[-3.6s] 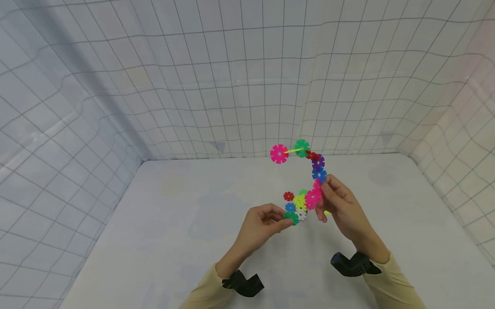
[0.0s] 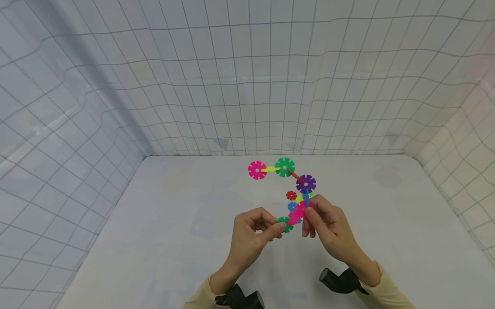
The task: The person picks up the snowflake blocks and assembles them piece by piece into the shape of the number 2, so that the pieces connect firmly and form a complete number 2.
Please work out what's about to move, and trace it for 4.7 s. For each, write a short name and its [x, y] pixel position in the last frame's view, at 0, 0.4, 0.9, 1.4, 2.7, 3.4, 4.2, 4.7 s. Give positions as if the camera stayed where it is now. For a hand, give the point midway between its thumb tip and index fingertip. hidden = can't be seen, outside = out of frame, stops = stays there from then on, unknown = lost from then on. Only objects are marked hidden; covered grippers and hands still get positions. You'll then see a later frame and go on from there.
multicolored snowflake block chain: [306, 198] [304, 190] [288, 179] [284, 177] [336, 151] [329, 154] [321, 160] [304, 167]
green snowflake block: [284, 225] [288, 221] [281, 210] [287, 208] [330, 187] [326, 193] [333, 201] [310, 204]
white snowflake block: hidden hidden hidden hidden [295, 211] [289, 203] [291, 218] [292, 217]
left hand: [275, 225] [278, 223] [270, 211] [274, 212] [290, 212] [279, 206] [281, 221] [282, 220]
right hand: [298, 214] [298, 207] [285, 211] [282, 214] [327, 192] [323, 197] [329, 203] [306, 209]

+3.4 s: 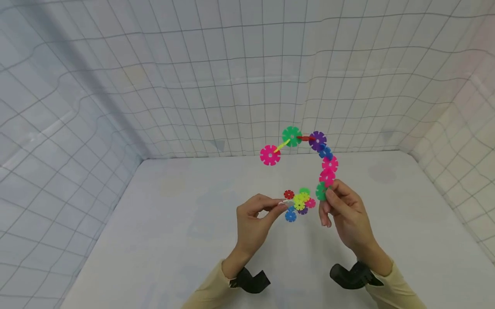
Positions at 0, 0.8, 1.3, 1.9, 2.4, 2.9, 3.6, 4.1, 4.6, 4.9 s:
multicolored snowflake block chain: [325, 153] [316, 159] [300, 166] [303, 165] [309, 168] [309, 173] [309, 173] [334, 155] [340, 151] [342, 152]
green snowflake block: [323, 191] [329, 199] [307, 203] [301, 201] [300, 202] [298, 208] [293, 201] [316, 182] [324, 183] [331, 186]
white snowflake block: [286, 203] [289, 218] [290, 216] [290, 214] [292, 216] [292, 218] [289, 210] [310, 192] [318, 195] [327, 200]
left hand: [276, 205] [279, 221] [280, 219] [280, 220] [282, 221] [283, 225] [280, 214] stops
right hand: [319, 196] [326, 201] [303, 208] [294, 208] [294, 211] [291, 217] [290, 208] [311, 189] [319, 190] [325, 189]

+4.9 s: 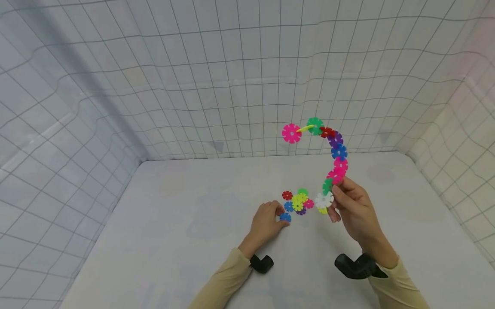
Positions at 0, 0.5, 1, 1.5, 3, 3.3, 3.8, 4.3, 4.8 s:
multicolored snowflake block chain: [339, 152] [332, 156] [328, 159] [321, 165] [322, 171] [317, 169] [306, 162] [299, 157] [312, 149]
green snowflake block: [328, 186] [330, 194] [325, 198] [311, 205] [302, 207] [299, 202] [293, 195] [293, 187] [304, 177]
white snowflake block: [324, 200] [330, 209] [325, 214] [308, 219] [297, 221] [295, 214] [287, 206] [289, 199] [300, 187]
blue snowflake block: [285, 218] [287, 223] [293, 232] [293, 233] [285, 227] [283, 223] [278, 215] [283, 209] [294, 198]
left hand: [278, 218] [278, 222] [284, 233] [284, 234] [279, 228] [276, 221] [271, 213] [273, 208] [278, 202]
right hand: [322, 189] [322, 192] [318, 196] [307, 204] [299, 216] [297, 212] [284, 218] [283, 212] [291, 200]

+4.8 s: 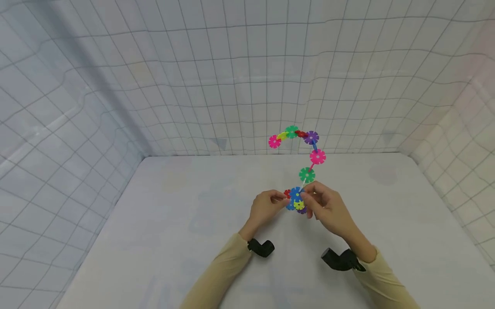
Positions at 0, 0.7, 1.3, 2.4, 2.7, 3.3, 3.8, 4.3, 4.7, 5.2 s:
multicolored snowflake block chain: [316, 148] [334, 140] [330, 143] [329, 151] [326, 155] [330, 153] [328, 154] [330, 152] [331, 155] [342, 157]
green snowflake block: [307, 175] [323, 168] [318, 172] [313, 179] [311, 181] [314, 183] [313, 184] [314, 184] [313, 186] [322, 181]
white snowflake block: [302, 185] [317, 178] [313, 183] [306, 189] [304, 190] [307, 193] [306, 195] [306, 194] [305, 195] [312, 188]
blue snowflake block: [297, 195] [311, 187] [307, 192] [298, 198] [296, 200] [297, 203] [297, 204] [297, 204] [296, 204] [302, 197]
left hand: [279, 200] [278, 208] [276, 209] [278, 213] [280, 214] [283, 218] [283, 219] [281, 217] [281, 217] [284, 214]
right hand: [294, 198] [308, 190] [304, 194] [295, 203] [293, 205] [294, 210] [296, 213] [295, 212] [293, 214] [298, 206]

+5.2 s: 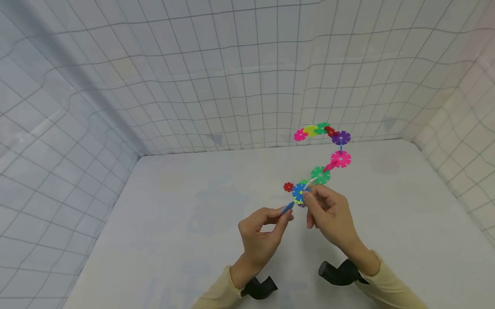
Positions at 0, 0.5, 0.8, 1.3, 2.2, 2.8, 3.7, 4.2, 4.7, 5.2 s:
multicolored snowflake block chain: [341, 149] [338, 150] [341, 149] [329, 150] [343, 147] [334, 149] [367, 136] [344, 135] [337, 138] [329, 144]
green snowflake block: [320, 175] [318, 177] [320, 177] [312, 180] [324, 174] [317, 177] [346, 161] [328, 165] [323, 167] [314, 172]
white snowflake block: [311, 183] [309, 185] [311, 184] [304, 190] [314, 182] [308, 186] [337, 168] [320, 175] [315, 177] [307, 181]
blue snowflake block: [301, 192] [299, 194] [301, 194] [296, 199] [305, 192] [300, 196] [325, 177] [311, 185] [306, 186] [299, 192]
red snowflake block: [288, 186] [288, 186] [288, 186] [288, 186] [288, 186] [288, 186] [289, 187] [285, 189] [286, 191] [287, 201]
left hand: [282, 211] [276, 209] [280, 209] [279, 211] [279, 210] [271, 205] [279, 193] [278, 191] [276, 192] [278, 206]
right hand: [296, 202] [295, 202] [296, 203] [293, 208] [302, 201] [296, 203] [320, 185] [308, 194] [303, 195] [296, 201]

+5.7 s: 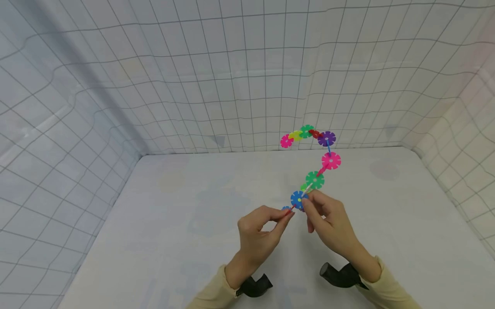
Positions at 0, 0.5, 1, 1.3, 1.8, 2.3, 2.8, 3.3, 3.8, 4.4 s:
multicolored snowflake block chain: [329, 149] [332, 150] [328, 152] [323, 149] [320, 141] [355, 129] [346, 124] [336, 127] [329, 131] [326, 133]
green snowflake block: [315, 179] [315, 183] [313, 184] [310, 180] [314, 170] [343, 157] [340, 157] [335, 164] [326, 164] [319, 169]
white snowflake block: [308, 190] [308, 194] [305, 194] [304, 191] [309, 182] [336, 166] [336, 169] [334, 178] [323, 177] [315, 182]
blue snowflake block: [299, 200] [299, 203] [296, 203] [295, 200] [303, 191] [328, 175] [328, 180] [328, 189] [316, 187] [307, 193]
blue snowflake block: [286, 209] [286, 209] [286, 209] [286, 209] [286, 209] [287, 211] [285, 210] [283, 215] [287, 214] [291, 219]
red snowflake block: [289, 211] [289, 214] [288, 213] [288, 211] [297, 203] [320, 185] [322, 191] [324, 203] [312, 200] [303, 205]
right hand: [297, 209] [295, 212] [293, 213] [293, 209] [301, 200] [324, 183] [326, 188] [321, 194] [315, 196] [305, 201]

